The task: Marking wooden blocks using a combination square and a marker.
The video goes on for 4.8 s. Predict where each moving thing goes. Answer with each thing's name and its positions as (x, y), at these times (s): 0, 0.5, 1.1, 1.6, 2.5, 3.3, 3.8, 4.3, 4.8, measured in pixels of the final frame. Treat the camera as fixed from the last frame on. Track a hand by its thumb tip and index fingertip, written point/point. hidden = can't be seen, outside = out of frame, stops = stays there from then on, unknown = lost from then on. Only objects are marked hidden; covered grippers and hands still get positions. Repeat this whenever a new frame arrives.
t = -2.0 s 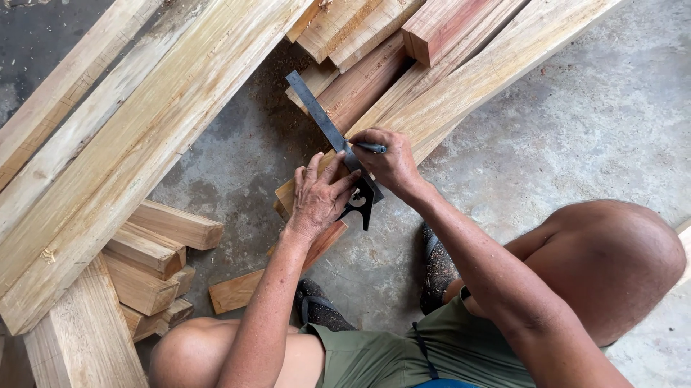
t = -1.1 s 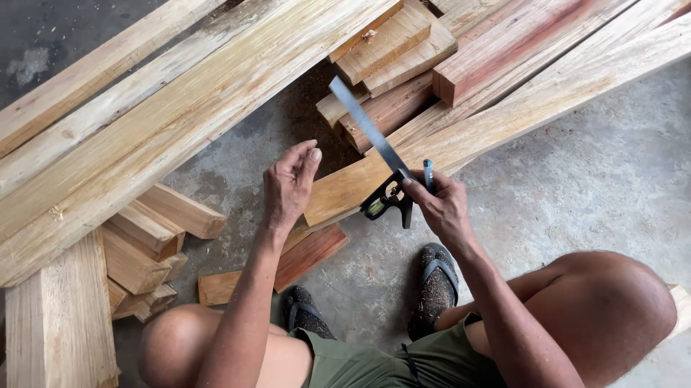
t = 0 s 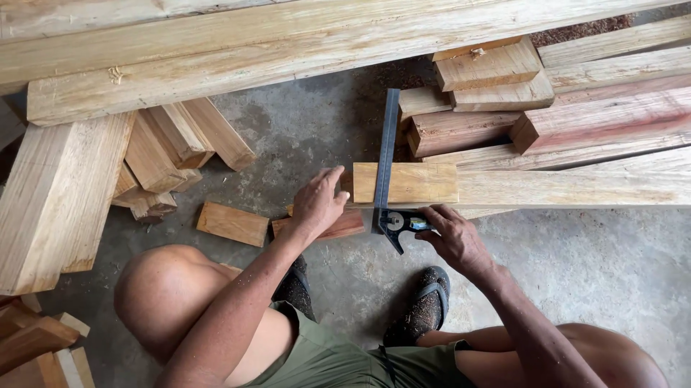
combination square: (384, 181) (381, 171) (377, 157) stops
blue marker pen: (422, 226) (416, 221) (419, 219) (418, 218) (418, 216) (419, 216) (420, 216) (419, 218) (468, 171)
left hand: (348, 194)/(344, 171) (368, 191)/(376, 165) (409, 211)/(422, 171) (408, 219)/(422, 173) (413, 219)/(423, 173) (408, 216)/(424, 173) (407, 213)/(424, 171) (409, 216)/(424, 172) (406, 210)/(425, 171)
right hand: (417, 237)/(419, 210) (410, 230)/(412, 204) (412, 227)/(415, 201) (411, 228)/(411, 199) (409, 226)/(411, 199) (412, 226)/(411, 198) (412, 226)/(412, 198) (411, 225)/(411, 198) (448, 185)/(446, 176)

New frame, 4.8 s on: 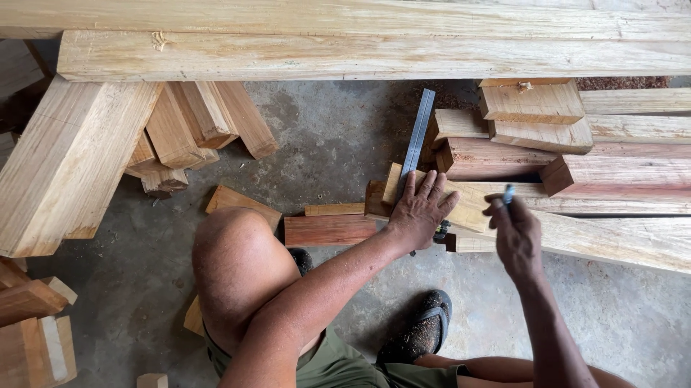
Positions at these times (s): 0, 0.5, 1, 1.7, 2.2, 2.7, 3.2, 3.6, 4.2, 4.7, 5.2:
combination square: (409, 167) (413, 163) (416, 161) (418, 150) (422, 141) (421, 147) (415, 161) (416, 161) (408, 160) stops
blue marker pen: (507, 197) (416, 189) (411, 191) (420, 155) (412, 160) (409, 175) (438, 150) (458, 221) (447, 223) stops
left hand: (430, 225)/(457, 189) (449, 227)/(451, 185) (454, 215)/(460, 183) (433, 226)/(453, 194) (439, 222)/(454, 189) (447, 219)/(453, 190) (437, 223)/(454, 191) (434, 217)/(461, 184) (430, 223)/(455, 184) (425, 221)/(452, 184) (423, 220)/(451, 186)
right hand: (485, 207)/(482, 198) (403, 194)/(411, 186) (401, 198)/(407, 186) (410, 157)/(415, 153) (402, 162)/(406, 156) (402, 175)/(403, 168) (423, 149)/(423, 148) (453, 233)/(457, 211) (441, 233)/(445, 208) (435, 232)/(440, 207) (432, 233)/(439, 208)

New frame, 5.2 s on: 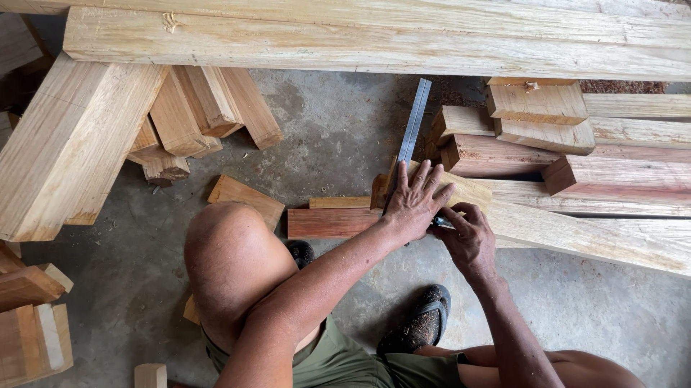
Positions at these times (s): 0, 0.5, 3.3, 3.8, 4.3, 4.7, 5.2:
combination square: (405, 156) (400, 141) (532, 217) (521, 189) (582, 202) (617, 254) (591, 265)
blue marker pen: (443, 221) (494, 206) (568, 303) (468, 281) (558, 283) (590, 319) (572, 332)
light yellow wooden block: (439, 190) (435, 191) hidden outside outside hidden hidden
golden grained wooden block: (339, 202) (339, 202) (339, 202) (339, 202) (339, 202) (339, 202) (338, 219)
left hand: (422, 218)/(451, 184) (420, 158)/(417, 135) (526, 248)/(520, 199) (517, 280)/(527, 235) (422, 205)/(433, 187) (339, 157)/(343, 153) (321, 220)/(322, 210)
right hand: (431, 231)/(439, 206) (469, 218)/(497, 186) (586, 288)/(547, 264) (487, 249)/(476, 235) (573, 260)/(563, 239) (604, 295)/(608, 276) (582, 307)/(583, 288)

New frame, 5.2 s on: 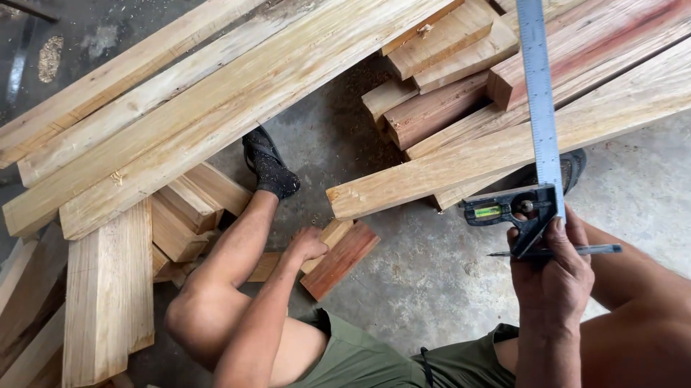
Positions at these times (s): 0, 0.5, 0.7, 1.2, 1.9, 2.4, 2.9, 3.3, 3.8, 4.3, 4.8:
combination square: (546, 167) (537, 173) (538, 167) (520, 156) (509, 170) (506, 170) (513, 171) (511, 170) (512, 169) (508, 172) (504, 172)
blue marker pen: (561, 251) (556, 255) (557, 254) (543, 246) (534, 254) (528, 255) (532, 257) (534, 257) (535, 256) (532, 255) (529, 255)
golden grained wooden block: (328, 241) (332, 243) (338, 227) (385, 172) (386, 168) (384, 174) (387, 175) (386, 176) (377, 167) stops
left hand: (323, 248)/(322, 237) (319, 257)/(332, 229) (319, 232)/(346, 207) (340, 168)/(379, 157) (368, 201)/(348, 149) (362, 188)/(353, 166) (366, 219)/(356, 158) (362, 204)/(348, 162) (336, 170)/(377, 175) (334, 169)/(376, 172) (342, 175)/(372, 177)
right hand: (558, 220)/(554, 195) (553, 222)/(547, 198) (557, 222)/(549, 198) (541, 218)/(533, 198) (528, 228)/(522, 209) (524, 228)/(518, 209) (531, 228)/(523, 209) (529, 229)/(522, 210) (530, 231)/(526, 212) (527, 229)/(522, 210) (525, 230)/(519, 212)

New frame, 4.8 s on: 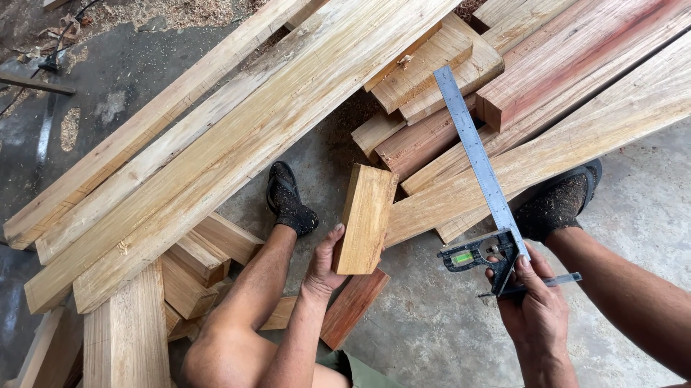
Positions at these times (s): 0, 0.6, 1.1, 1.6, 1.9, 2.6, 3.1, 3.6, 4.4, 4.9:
golden grained wooden block: (366, 220) (358, 215) (360, 212) (363, 209) (356, 210) (334, 208) (337, 208) (365, 211) (383, 214) (385, 215)
left hand: (339, 226)/(370, 221) (369, 241)/(343, 200) (374, 240)/(336, 201) (377, 239)/(338, 200) (359, 234)/(344, 204) (305, 220)/(351, 208) (306, 222)/(352, 207) (355, 235)/(354, 205) (379, 250)/(352, 203) (380, 251)/(355, 203)

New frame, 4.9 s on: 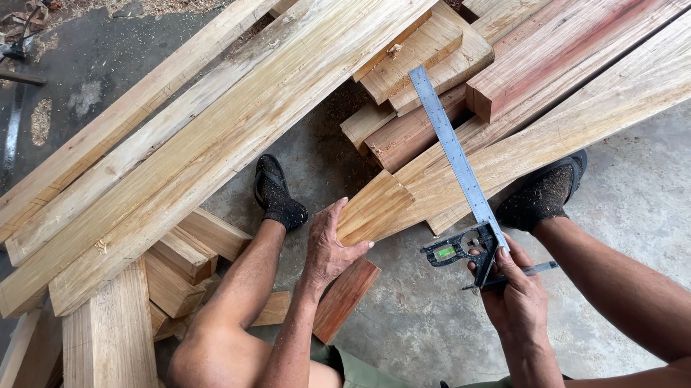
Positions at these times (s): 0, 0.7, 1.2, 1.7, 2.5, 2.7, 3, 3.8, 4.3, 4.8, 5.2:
combination square: (475, 196) (471, 196) (471, 197) (450, 201) (395, 194) (456, 180) (458, 176) (415, 195) (380, 189) stops
blue marker pen: (515, 275) (512, 275) (513, 275) (499, 276) (444, 255) (495, 251) (499, 253) (461, 264) (426, 249) stops
golden grained wooden block: (374, 209) (374, 211) (374, 212) (380, 213) (372, 203) (358, 200) (348, 202) (374, 206) (368, 207) stops
left hand: (369, 245)/(344, 197) (369, 247)/(344, 198) (368, 247)/(345, 199) (371, 247)/(351, 196) (372, 224)/(361, 181) (363, 213)/(356, 176) (319, 189)/(365, 181) (386, 228)/(375, 191) (394, 242)/(389, 198) (388, 226)/(392, 204) (387, 223)/(394, 207)
right hand: (507, 250)/(496, 232) (503, 250)/(492, 232) (503, 250)/(492, 232) (487, 253)/(476, 234) (428, 238)/(419, 225) (477, 230)/(470, 214) (489, 230)/(480, 213) (449, 241)/(441, 228) (411, 232)/(404, 220) (412, 234)/(405, 221) (415, 232)/(401, 213)

